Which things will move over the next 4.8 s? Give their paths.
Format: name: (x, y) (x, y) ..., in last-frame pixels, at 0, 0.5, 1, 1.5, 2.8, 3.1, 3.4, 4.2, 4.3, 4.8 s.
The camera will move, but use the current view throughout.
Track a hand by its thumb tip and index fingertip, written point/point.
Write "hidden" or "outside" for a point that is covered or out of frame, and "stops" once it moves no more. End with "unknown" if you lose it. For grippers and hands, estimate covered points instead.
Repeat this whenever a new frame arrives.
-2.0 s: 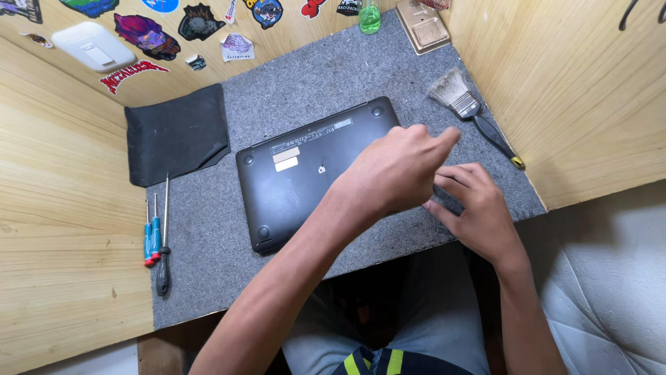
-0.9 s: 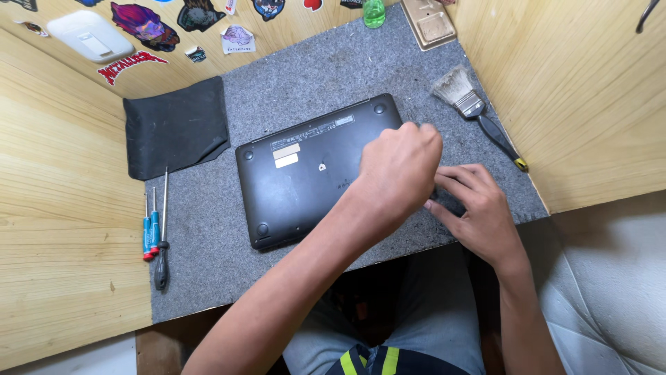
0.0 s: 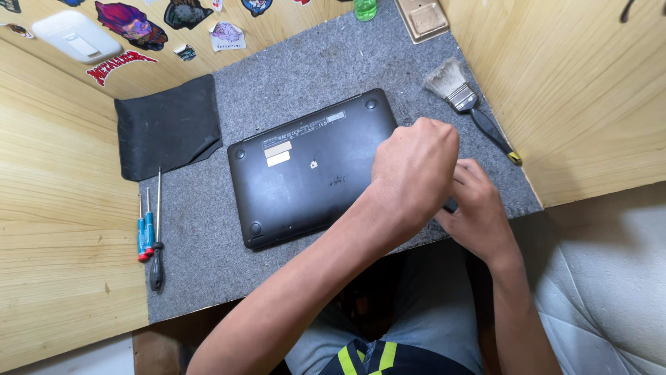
left hand: (424, 163)/(430, 160) (419, 145)/(438, 127) (433, 151)/(463, 133) (418, 176)/(457, 146) (418, 180)/(450, 139) (423, 174)/(470, 123) (427, 180)/(475, 130) (429, 165)/(461, 137) (436, 166)/(456, 131) (345, 191)/(342, 187)
right hand: (426, 196)/(427, 191) (422, 194)/(421, 178) (426, 195)/(424, 179) (424, 196)/(424, 178) (421, 196)/(423, 178) (421, 195)/(425, 182) (423, 195)/(422, 182) (422, 195)/(426, 182) (422, 196)/(426, 183) (412, 196)/(410, 180)

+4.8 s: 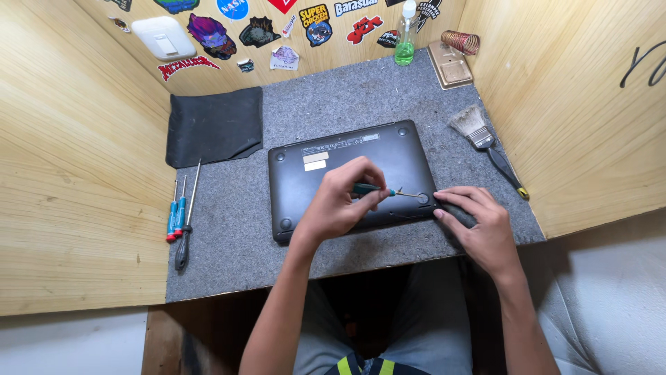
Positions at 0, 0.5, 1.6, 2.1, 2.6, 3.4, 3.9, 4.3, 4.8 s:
small teal screwdriver with red cap: (383, 192) (420, 178) hidden (397, 183) (362, 187) (350, 180) stops
left hand: (384, 192)/(384, 187) (427, 185)/(431, 180) (443, 197)/(484, 166) (398, 163)/(399, 156) (353, 170)/(353, 171) (334, 168)/(338, 169) stops
right hand: (435, 209)/(435, 195) (437, 211)/(440, 196) (440, 211)/(444, 199) (438, 209)/(439, 199) (439, 205)/(447, 205) (371, 186)/(377, 177) (364, 179)/(379, 172) (365, 186)/(380, 171) (370, 181)/(388, 170)

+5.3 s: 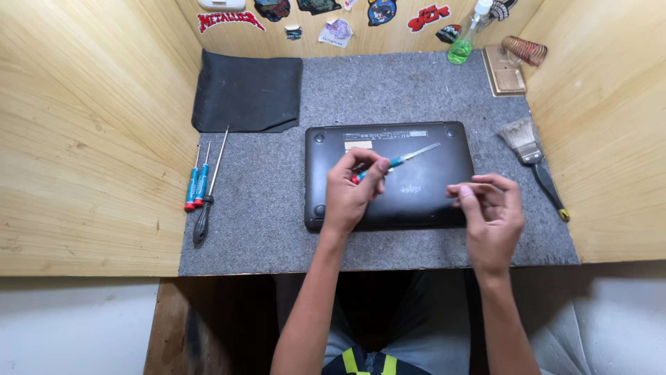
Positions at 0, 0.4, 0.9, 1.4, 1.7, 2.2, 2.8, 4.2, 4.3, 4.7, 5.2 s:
small teal screwdriver with red cap: (393, 164) (317, 176) (318, 213) (333, 202) hidden hidden hidden hidden hidden hidden hidden
left hand: (386, 160)/(384, 164) (308, 174)/(298, 170) (319, 214)/(314, 212) (339, 211)/(334, 204) (334, 209)/(349, 213) (327, 205)/(349, 205) (356, 208)/(354, 208) (339, 217)/(346, 212) (343, 222)/(356, 207) (341, 206)/(350, 204) (325, 212)/(343, 206)
right hand: (462, 186)/(476, 177) (452, 235)/(466, 192) (446, 234)/(463, 192) (447, 234)/(462, 192) (446, 234)/(463, 193) (446, 234)/(464, 194) (447, 234)/(466, 192) (447, 235)/(467, 190) stops

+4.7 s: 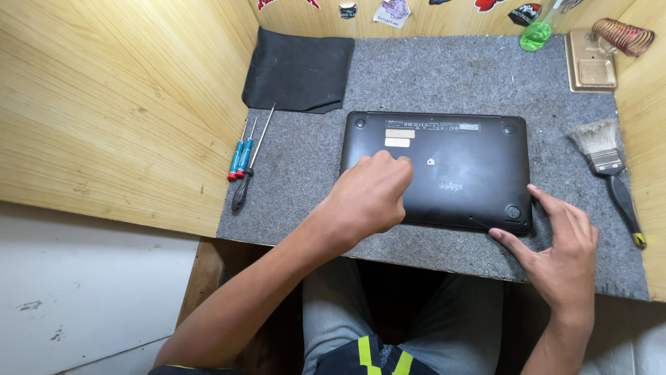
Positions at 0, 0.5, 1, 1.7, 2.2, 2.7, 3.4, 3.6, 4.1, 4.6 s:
left hand: (378, 190)/(388, 189) (361, 194)/(380, 190) (376, 199)/(382, 193) (374, 195)/(388, 196) (389, 200)/(392, 186) (362, 199)/(387, 208) (412, 179)/(419, 173) (384, 198)/(385, 196) (383, 194)/(372, 194) (353, 193)/(391, 201)

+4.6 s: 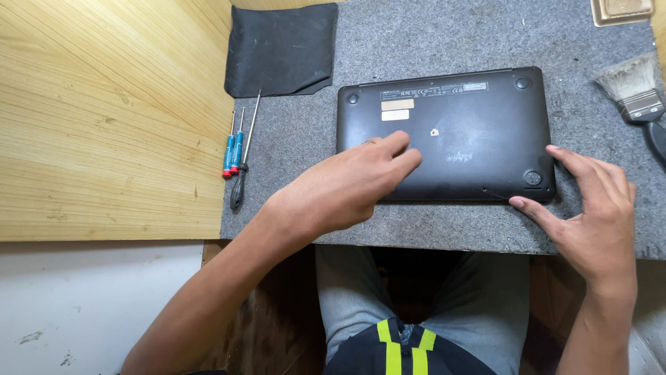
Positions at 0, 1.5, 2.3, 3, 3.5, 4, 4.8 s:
small teal screwdriver with red cap: hidden hidden hidden (319, 175) (339, 197) (330, 185) (299, 193)
left hand: (347, 179)/(389, 183) (381, 187)/(379, 174) (368, 188)/(370, 182) (314, 188)/(322, 162) (330, 205)/(348, 188) (320, 200)/(328, 177) (295, 201)/(302, 200)
right hand: (514, 204)/(551, 153) (514, 202)/(550, 154) (514, 201)/(548, 154) (508, 209)/(537, 153) (507, 207)/(541, 151) stops

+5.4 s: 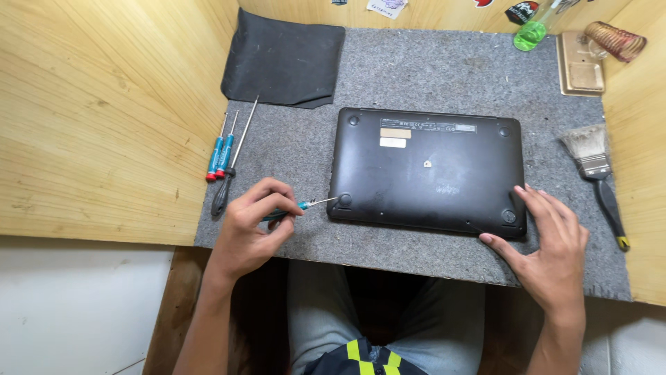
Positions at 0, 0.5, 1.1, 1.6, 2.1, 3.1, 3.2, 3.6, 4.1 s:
small teal screwdriver with red cap: (299, 207) (300, 212) (290, 218) (295, 213) (293, 207) hidden hidden hidden hidden
left hand: (289, 215)/(297, 216) (291, 217)/(299, 221) (282, 222)/(288, 227) (283, 217)/(289, 222) (297, 211)/(300, 214) (332, 187)/(325, 188) (330, 188)/(324, 187) (346, 173)/(329, 163) (349, 197)/(325, 171)

